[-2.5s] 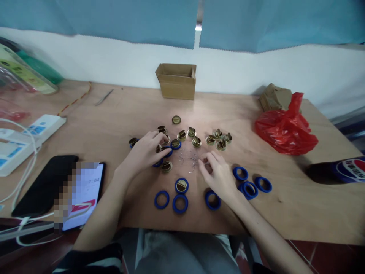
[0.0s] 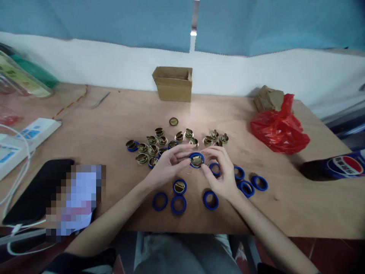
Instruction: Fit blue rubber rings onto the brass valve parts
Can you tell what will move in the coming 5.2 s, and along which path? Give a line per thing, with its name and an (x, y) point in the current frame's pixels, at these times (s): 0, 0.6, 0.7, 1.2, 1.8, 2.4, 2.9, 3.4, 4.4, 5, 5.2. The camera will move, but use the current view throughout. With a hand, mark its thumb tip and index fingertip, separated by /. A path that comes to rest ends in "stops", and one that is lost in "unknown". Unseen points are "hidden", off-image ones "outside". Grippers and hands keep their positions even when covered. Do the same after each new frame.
brass valve part: (196, 161) (197, 163) (197, 164) (201, 160) (198, 161) (198, 161) (192, 157) (181, 147) (183, 149) stops
blue rubber ring: (196, 159) (197, 161) (197, 163) (201, 160) (198, 160) (198, 154) (191, 158) (181, 149) stops
left hand: (194, 161)/(197, 148) (196, 161)/(197, 150) (196, 161)/(198, 152) (201, 166)/(205, 161) (197, 168)/(196, 159) (193, 157)/(197, 155) (196, 164)/(196, 149) (189, 153)/(184, 141) stops
right hand: (203, 163)/(202, 152) (203, 161)/(200, 160) (203, 162)/(200, 162) (207, 156)/(203, 158) (203, 165)/(196, 156) (204, 159)/(200, 153) (198, 164)/(195, 160) (198, 163)/(201, 162) (189, 166)/(190, 161) stops

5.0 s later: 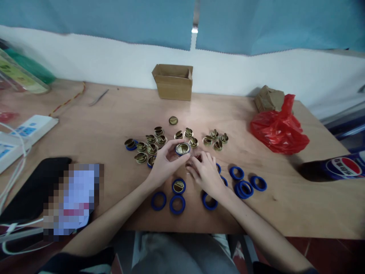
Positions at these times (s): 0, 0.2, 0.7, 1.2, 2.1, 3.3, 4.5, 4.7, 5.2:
brass valve part: (182, 149) (182, 149) (182, 148) (184, 150) (185, 151) (169, 170) (165, 179) stops
blue rubber ring: (182, 151) (182, 151) (182, 150) (184, 151) (186, 153) (170, 173) (166, 184) stops
brass valve part: (141, 158) (141, 158) (141, 158) (141, 158) (141, 158) (141, 158) (141, 158) (141, 158) (141, 148)
thin wire spring clip: hidden hidden (192, 165) (192, 164) (196, 162) (194, 160) (196, 160) stops
left hand: (189, 154)/(185, 142) (189, 154)/(185, 142) (189, 154)/(185, 142) (191, 158)/(187, 142) (188, 150)/(186, 147) (177, 172)/(170, 173) unknown
right hand: (188, 167)/(189, 163) (188, 166)/(189, 163) (188, 167)/(189, 166) (195, 159)/(197, 166) (207, 150)/(206, 155) (197, 155)/(201, 162) stops

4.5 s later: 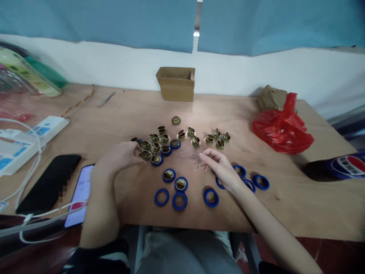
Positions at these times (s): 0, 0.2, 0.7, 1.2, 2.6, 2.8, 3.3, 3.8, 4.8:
brass valve part: (145, 155) (146, 155) (146, 145) (192, 158) (194, 158) (194, 158) (193, 159) (192, 160) (189, 153)
right hand: (199, 154)/(202, 161) (199, 154)/(203, 161) (201, 153)/(204, 160) (206, 161)/(205, 165) (199, 160)/(203, 161) (198, 161)/(201, 161) (196, 165)/(200, 165) (195, 168)/(200, 168) (197, 169)/(191, 162)

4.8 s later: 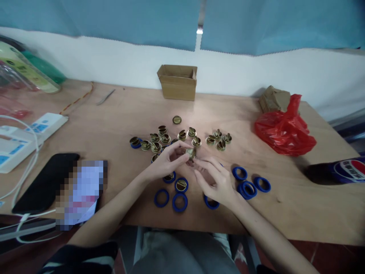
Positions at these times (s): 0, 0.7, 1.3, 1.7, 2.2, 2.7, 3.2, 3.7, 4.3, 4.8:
brass valve part: (191, 155) (191, 155) (186, 151) (184, 152) (192, 159) (198, 161) (199, 159) (202, 159) (199, 159) (198, 158)
blue rubber ring: hidden hidden (217, 168) (218, 167) (209, 159) (197, 160) stops
left hand: (191, 156)/(194, 152) (192, 161)/(194, 151) (188, 151)/(182, 150) (193, 159)/(189, 149) (197, 166)/(198, 154) (196, 165)/(201, 151) (195, 161)/(200, 150) (195, 163)/(196, 148) (195, 162)/(195, 150) (194, 162)/(193, 148)
right hand: (198, 170)/(192, 164) (199, 169)/(196, 162) (221, 151)/(218, 151) (215, 170)/(215, 164) (209, 165)/(212, 157) (198, 168)/(198, 159) (199, 167)/(197, 156) (211, 158)/(209, 150) (203, 158)/(202, 155) (203, 159)/(199, 154)

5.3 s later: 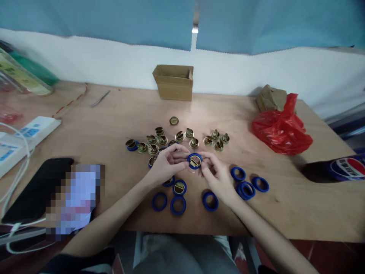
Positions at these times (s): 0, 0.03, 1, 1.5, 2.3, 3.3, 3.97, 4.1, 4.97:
brass valve part: (194, 161) (194, 161) (194, 162) (194, 163) (196, 163) (183, 154) (162, 153) (162, 157) (135, 187)
blue rubber ring: (194, 161) (194, 161) (194, 161) (194, 162) (196, 160) (183, 155) (165, 152) (165, 156) (138, 190)
left hand: (191, 165)/(186, 154) (191, 164)/(186, 154) (191, 165)/(185, 153) (191, 167)/(186, 153) (193, 161)/(193, 153) (191, 163)/(185, 147) (171, 149)/(173, 138) (170, 157)/(171, 145) (144, 182)/(141, 177)
right hand: (200, 163)/(196, 156) (200, 164)/(195, 156) (196, 169)/(195, 156) (196, 171)/(195, 157) (203, 161)/(199, 157) (216, 156)/(209, 152) (208, 161)/(204, 162) (207, 162)/(204, 163) (203, 164)/(200, 166)

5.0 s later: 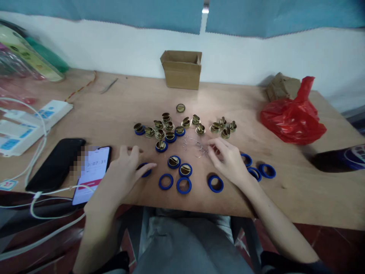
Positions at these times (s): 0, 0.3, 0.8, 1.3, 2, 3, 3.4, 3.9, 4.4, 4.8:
brass valve part: (160, 135) (159, 134) (157, 133) (156, 126) (193, 140) (199, 141) (194, 136) (198, 138) (195, 148) (182, 172)
blue rubber ring: (166, 181) (166, 181) (166, 181) (160, 179) (196, 142) (197, 140) (194, 137) (198, 138) (198, 146) hidden
left hand: (151, 163)/(148, 159) (166, 138)/(163, 134) (161, 135)/(161, 132) (163, 129)/(159, 125) (195, 147)/(198, 133) (196, 143)/(201, 132) (190, 137)/(195, 126) (193, 140)/(198, 127) (194, 138)/(200, 137) (190, 140)/(193, 139)
right hand: (209, 148)/(206, 150) (191, 171)/(187, 169) (171, 190)/(162, 186) (169, 183)/(161, 178) (198, 151)/(198, 147) (200, 148)/(198, 132) (202, 145)/(204, 131) (203, 142)/(204, 136) (205, 145)/(202, 136) (197, 153)/(194, 141)

